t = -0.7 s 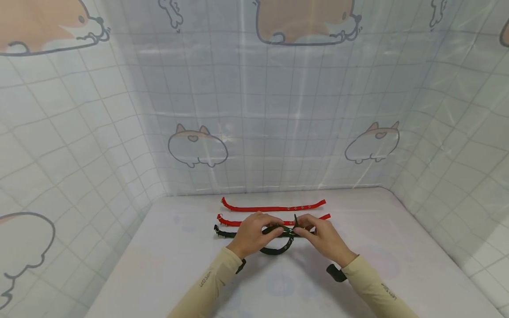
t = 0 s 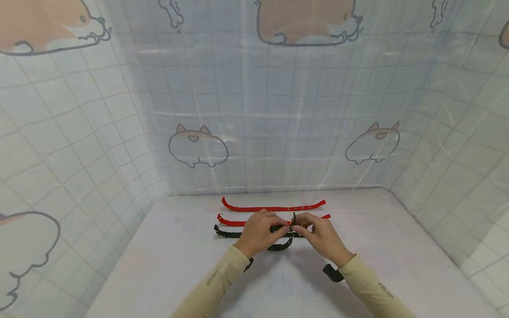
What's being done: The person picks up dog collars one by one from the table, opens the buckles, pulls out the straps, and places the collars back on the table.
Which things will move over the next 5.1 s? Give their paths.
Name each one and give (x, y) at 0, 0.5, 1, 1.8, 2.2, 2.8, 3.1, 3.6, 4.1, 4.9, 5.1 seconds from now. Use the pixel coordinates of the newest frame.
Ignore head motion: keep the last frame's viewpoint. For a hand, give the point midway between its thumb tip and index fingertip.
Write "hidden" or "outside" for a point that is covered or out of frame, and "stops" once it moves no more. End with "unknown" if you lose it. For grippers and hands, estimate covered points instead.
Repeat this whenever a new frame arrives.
left hand: (282, 230) (282, 230) (278, 229) (278, 232) (272, 223) stops

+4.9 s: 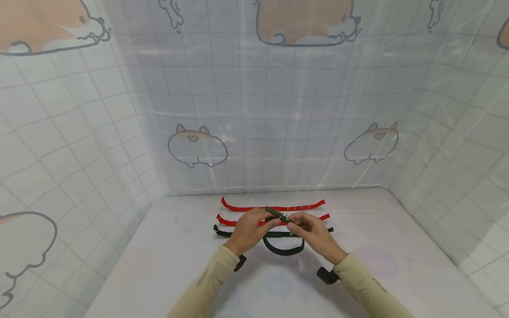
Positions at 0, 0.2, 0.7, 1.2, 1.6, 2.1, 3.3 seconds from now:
dark green dog collar: (283, 235) (285, 236) (285, 236) (285, 237) (284, 237) (284, 238) (278, 245)
left hand: (274, 224) (274, 224) (275, 224) (274, 222) (274, 221) (275, 220) (255, 217)
right hand: (282, 226) (281, 225) (282, 226) (283, 224) (284, 223) (284, 223) (296, 219)

